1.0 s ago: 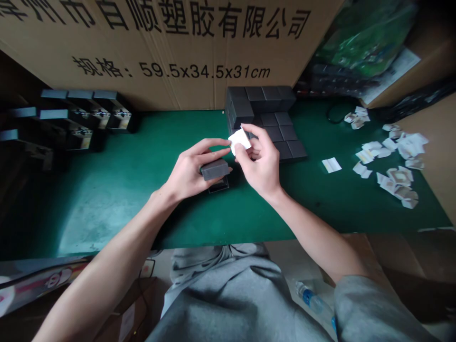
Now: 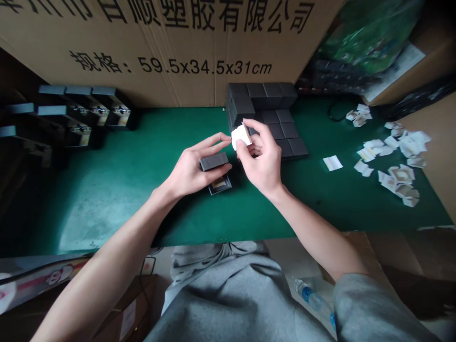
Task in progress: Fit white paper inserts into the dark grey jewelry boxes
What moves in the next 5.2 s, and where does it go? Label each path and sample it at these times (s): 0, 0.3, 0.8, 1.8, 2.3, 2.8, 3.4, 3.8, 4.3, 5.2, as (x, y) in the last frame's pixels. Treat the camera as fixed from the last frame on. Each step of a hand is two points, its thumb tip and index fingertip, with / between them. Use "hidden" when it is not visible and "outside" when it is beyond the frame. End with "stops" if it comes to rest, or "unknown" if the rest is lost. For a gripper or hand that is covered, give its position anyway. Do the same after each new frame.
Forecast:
dark grey hinged jewelry box: (216, 173) (212, 167) (215, 171) (217, 174) (215, 169) (198, 160) (194, 158) (193, 156) (195, 155) (201, 154)
white paper insert: (241, 137) (244, 135) (239, 139) (239, 139) (238, 140) (244, 135) (244, 141) (245, 158) (244, 159) (239, 147)
left hand: (231, 169)/(236, 143) (227, 163)/(230, 143) (226, 165)/(233, 148) (227, 168)/(236, 148) (226, 164)/(231, 135) (221, 154)/(221, 134) (218, 151)/(213, 150) (216, 148)/(211, 148) (215, 148)/(210, 148) (199, 123)/(203, 136)
right hand: (240, 141)/(242, 123) (243, 139)/(245, 119) (237, 143)/(237, 126) (237, 144)/(235, 128) (236, 143)/(236, 127) (244, 141)/(248, 114) (242, 143)/(240, 139) (244, 158)/(240, 165) (243, 159)/(240, 167) (242, 148)/(229, 145)

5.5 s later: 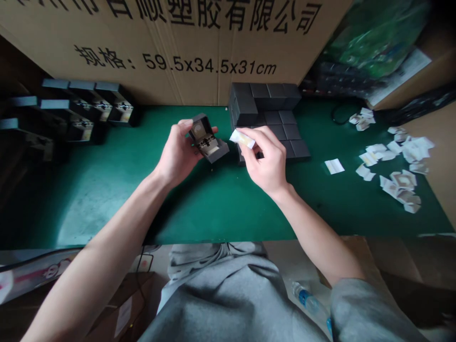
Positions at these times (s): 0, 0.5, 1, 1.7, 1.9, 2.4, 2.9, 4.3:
dark grey hinged jewelry box: (206, 140) (214, 140) (217, 141) (224, 146) (224, 149) (220, 148) (224, 150) (225, 151)
white paper insert: (242, 139) (238, 140) (238, 137) (225, 147) (219, 151) (215, 153) (222, 150) (221, 153)
left hand: (196, 118)/(202, 125) (218, 138)/(218, 126) (221, 150)/(219, 130) (229, 161)/(228, 135) (228, 159)/(228, 136) (224, 157)/(224, 142) (227, 159)/(227, 139) (229, 162)/(229, 136)
right hand: (243, 143)/(235, 134) (236, 144)/(239, 136) (239, 142)/(238, 136) (228, 149)/(229, 149) (227, 153)/(224, 154) (227, 154)/(223, 149) (234, 149)/(227, 149) (232, 153)/(227, 154)

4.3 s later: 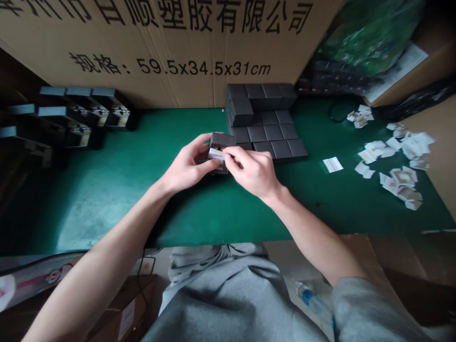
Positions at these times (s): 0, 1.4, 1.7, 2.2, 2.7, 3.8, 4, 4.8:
right hand: (229, 154)/(224, 156) (227, 155)/(223, 156) (227, 154)/(224, 156) (229, 153)/(228, 160) (229, 153)/(228, 161) (222, 162)/(213, 160) (225, 162)/(214, 152) (222, 159)/(216, 148)

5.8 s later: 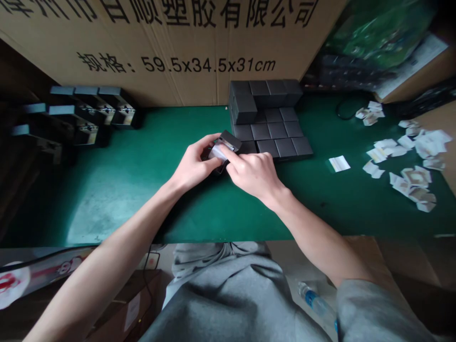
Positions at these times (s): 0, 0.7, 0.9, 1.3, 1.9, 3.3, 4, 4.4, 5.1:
dark grey hinged jewelry box: (224, 151) (222, 151) (222, 151) (222, 149) (221, 151) (206, 147) (206, 145) stops
white paper insert: (219, 152) (218, 152) (218, 152) (218, 151) (217, 152) (208, 145) (209, 143) (211, 141) (212, 145)
left hand: (223, 162)/(226, 143) (221, 161)/(226, 142) (219, 162)/(225, 144) (220, 159)/(226, 150) (217, 161)/(227, 144) (221, 158)/(218, 143) (220, 156)/(215, 132) (220, 150)/(218, 140) (223, 153)/(220, 148)
right hand: (236, 161)/(221, 146) (234, 162)/(221, 145) (235, 162)/(221, 144) (234, 162)/(221, 144) (232, 163)/(220, 144) (231, 157)/(222, 143) (207, 173)/(213, 137) (210, 165)/(218, 132) (209, 165)/(218, 135)

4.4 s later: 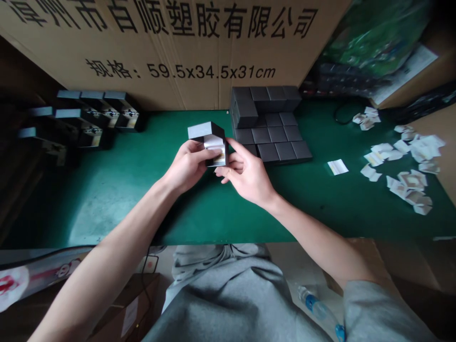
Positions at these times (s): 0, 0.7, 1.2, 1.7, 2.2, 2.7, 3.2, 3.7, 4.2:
dark grey hinged jewelry box: (210, 145) (211, 147) (213, 146) (219, 130) (225, 137) (228, 140) (227, 140) (224, 143) (214, 152)
white paper insert: (214, 144) (214, 148) (215, 147) (218, 131) (224, 134) (226, 137) (227, 137) (224, 141) (218, 152)
left hand: (222, 153)/(220, 143) (225, 156)/(222, 151) (221, 158)/(220, 148) (215, 135)/(212, 137) (221, 141)/(220, 139) (221, 143)/(221, 139) (221, 144)/(222, 139) (222, 144)/(218, 141) (222, 145)/(218, 144)
right hand: (212, 167)/(220, 135) (211, 167)/(220, 139) (211, 165)/(222, 137) (225, 155)/(236, 123) (223, 161)/(226, 148) (223, 163)/(229, 153) (226, 162)/(221, 149) (223, 165)/(219, 152) (217, 173)/(214, 164)

